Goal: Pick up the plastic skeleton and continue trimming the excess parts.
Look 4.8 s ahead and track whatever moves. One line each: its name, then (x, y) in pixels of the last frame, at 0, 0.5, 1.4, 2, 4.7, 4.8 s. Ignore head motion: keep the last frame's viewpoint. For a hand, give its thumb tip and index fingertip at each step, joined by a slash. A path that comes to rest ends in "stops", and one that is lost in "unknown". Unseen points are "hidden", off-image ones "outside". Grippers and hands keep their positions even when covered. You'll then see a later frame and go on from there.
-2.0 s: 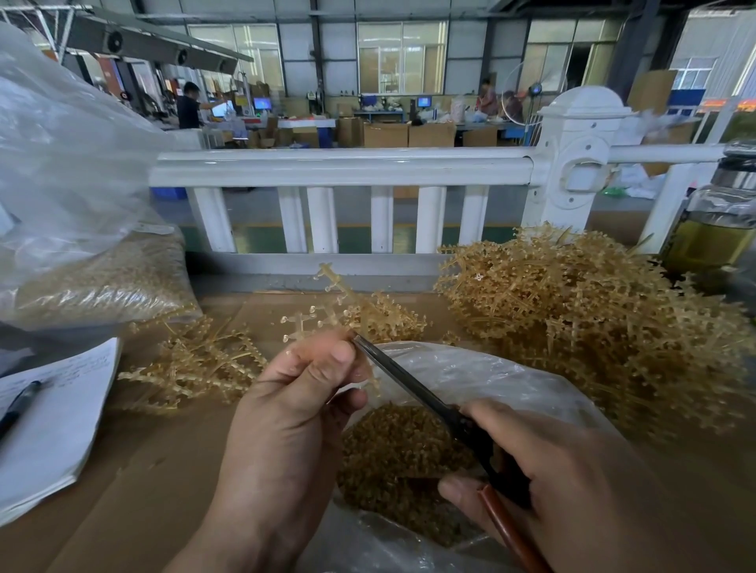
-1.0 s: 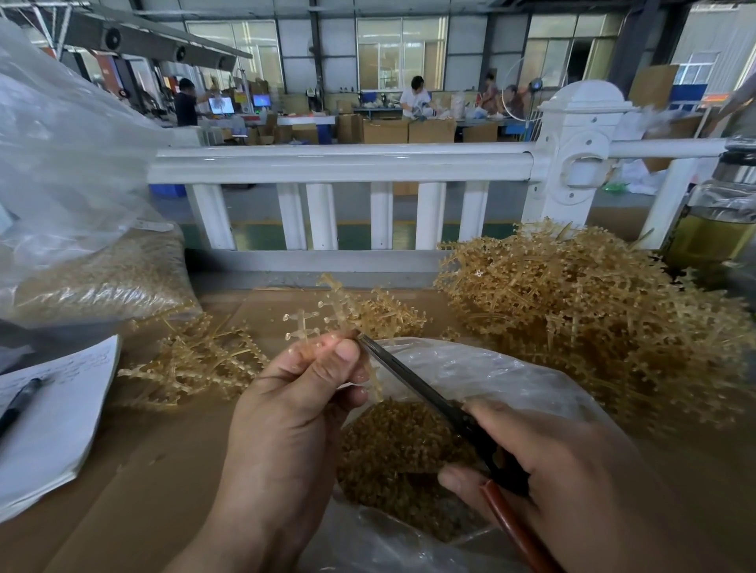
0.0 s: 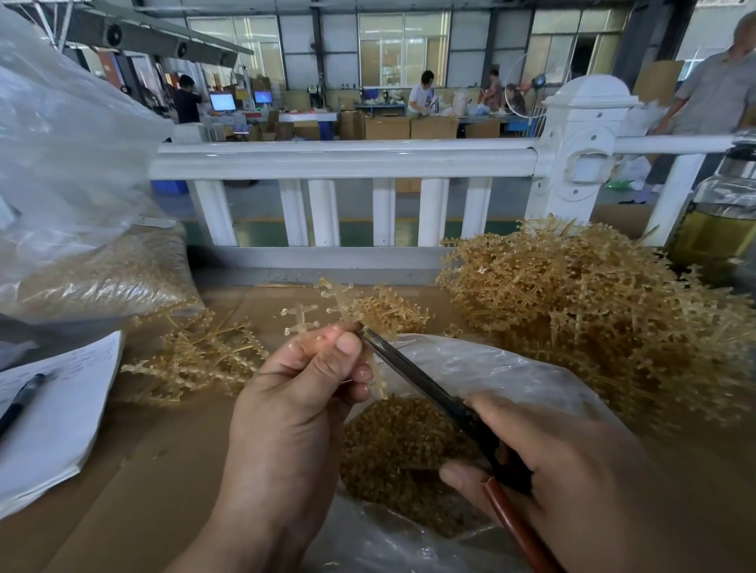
left hand: (360, 345)/(352, 335) (366, 345)/(356, 335) (355, 340)/(350, 343) (347, 348)/(348, 353) unknown
right hand: (443, 473)/(460, 422) (451, 465)/(468, 421) (435, 483)/(448, 424) (430, 502)/(433, 421) unknown

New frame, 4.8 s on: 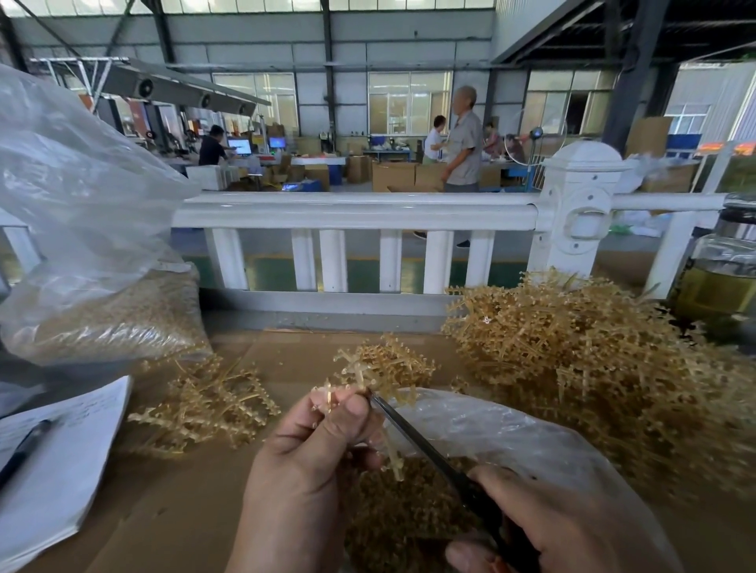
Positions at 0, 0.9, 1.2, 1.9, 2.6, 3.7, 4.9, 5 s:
amber branched plastic skeleton: hidden (361, 393) (363, 393) (363, 391) (360, 389) (380, 416) (380, 422) (380, 422)

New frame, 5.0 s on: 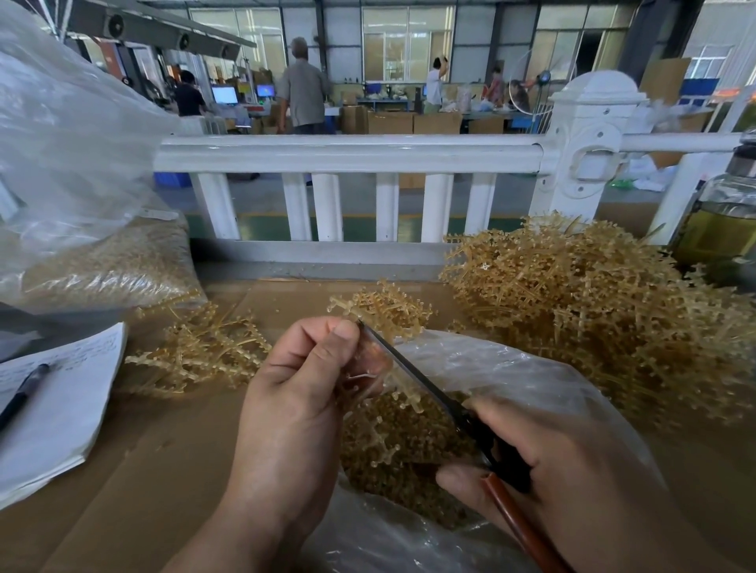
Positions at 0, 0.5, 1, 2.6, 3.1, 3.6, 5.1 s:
scissors with red-brown handles: (478, 432) (481, 433) (484, 432) (568, 368) (559, 373) (490, 436) (492, 440)
amber branched plastic skeleton: (374, 353) (383, 356) (386, 355) (477, 366) (409, 345) (342, 304) (341, 305)
left hand: (352, 331)/(359, 344) (357, 337)/(367, 349) (368, 338)/(370, 352) (419, 361)/(432, 360) (404, 354)/(397, 373) (328, 320)/(327, 337) (326, 320)/(329, 340)
right hand: (427, 468)/(450, 448) (433, 460)/(449, 429) (442, 459)/(456, 440) (502, 393)/(513, 351) (540, 381)/(513, 359) (455, 412)/(462, 366) (451, 482)/(480, 426)

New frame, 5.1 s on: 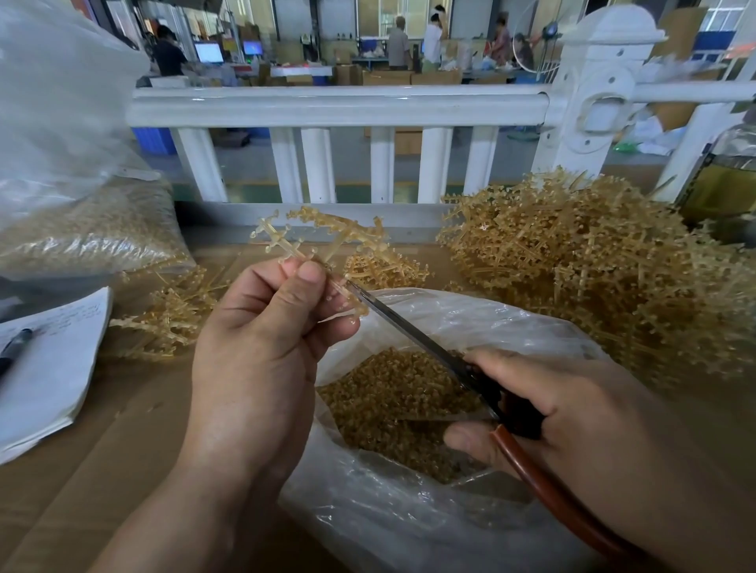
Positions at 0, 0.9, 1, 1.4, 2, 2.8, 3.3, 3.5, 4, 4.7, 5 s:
amber branched plastic skeleton: (331, 254) (332, 253) (331, 252) (344, 258) (343, 257) (346, 260) stops
left hand: (316, 271)/(318, 291) (316, 272)/(322, 290) (316, 272)/(321, 288) (329, 275)/(330, 298) (332, 272)/(330, 297) (333, 278)/(338, 301) (335, 278)/(340, 302) (335, 280)/(339, 300) (337, 279)/(345, 302) (339, 275)/(341, 303) (335, 281)/(340, 303)
right hand: (447, 432)/(478, 379) (453, 429)/(488, 408) (454, 430)/(476, 401) (456, 422)/(466, 381) (450, 429)/(465, 387) (453, 428)/(471, 384) (455, 423)/(465, 387) (457, 426)/(465, 388) (460, 424)/(472, 393) (456, 420)/(478, 403) (453, 422)/(471, 392)

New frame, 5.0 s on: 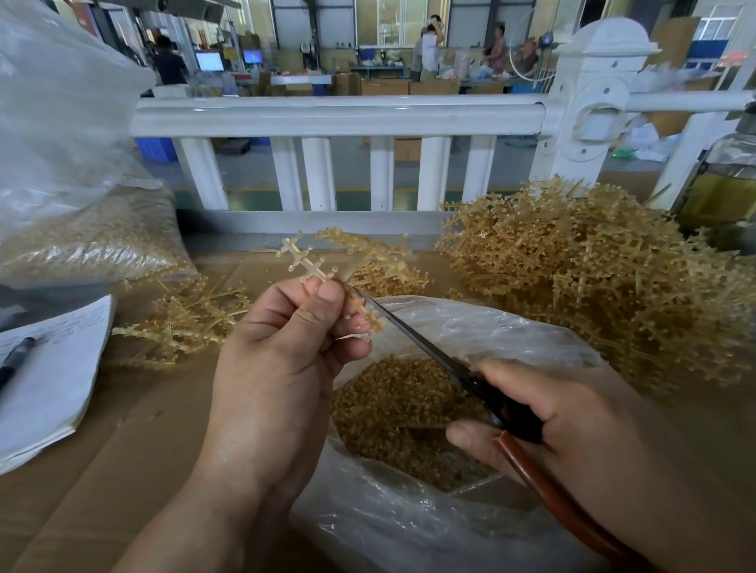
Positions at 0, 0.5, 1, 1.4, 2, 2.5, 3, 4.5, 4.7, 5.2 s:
left hand: (336, 290)/(341, 312) (344, 289)/(345, 307) (345, 293)/(349, 309) (346, 288)/(339, 302) (330, 292)/(322, 300) (331, 290)/(323, 299) (342, 291)/(335, 301) (345, 295)/(341, 302) stops
right hand: (452, 429)/(471, 399) (447, 427)/(474, 393) (448, 420)/(460, 394) (444, 431)/(456, 395) (446, 427)/(462, 387) (443, 429)/(461, 395) (447, 428)/(466, 399) (445, 434)/(464, 397) (445, 431)/(464, 395) (442, 423)/(473, 421)

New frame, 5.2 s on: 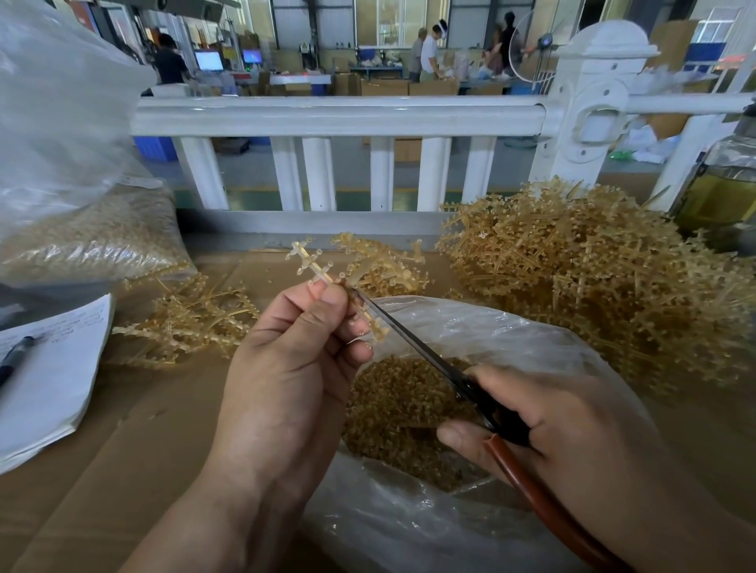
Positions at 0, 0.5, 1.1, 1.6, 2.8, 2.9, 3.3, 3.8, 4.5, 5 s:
scissors with red-brown handles: (483, 402) (487, 391) (482, 390) (484, 390) (496, 387) (495, 387) (496, 386) (497, 385) (500, 385) (495, 388)
amber branched plastic skeleton: (354, 276) (352, 277) (346, 279) (360, 297) (376, 303) (380, 305) (381, 307) (382, 308) (382, 306) (376, 305)
left hand: (348, 293)/(344, 303) (337, 289)/(335, 296) (354, 293)/(350, 299) (353, 298)/(350, 303) (372, 309)/(366, 315) (374, 308)/(371, 315) (386, 309)/(375, 304) (373, 307)/(376, 310) (368, 308)/(372, 316) (358, 299)/(366, 313)
right hand: (445, 423)/(475, 421) (451, 425)/(470, 403) (451, 420)/(456, 392) (453, 420)/(462, 393) (457, 416)/(470, 389) (458, 415)/(471, 392) (458, 416)/(467, 393) (462, 414)/(480, 398) (465, 413)/(483, 396) (458, 420)/(476, 398)

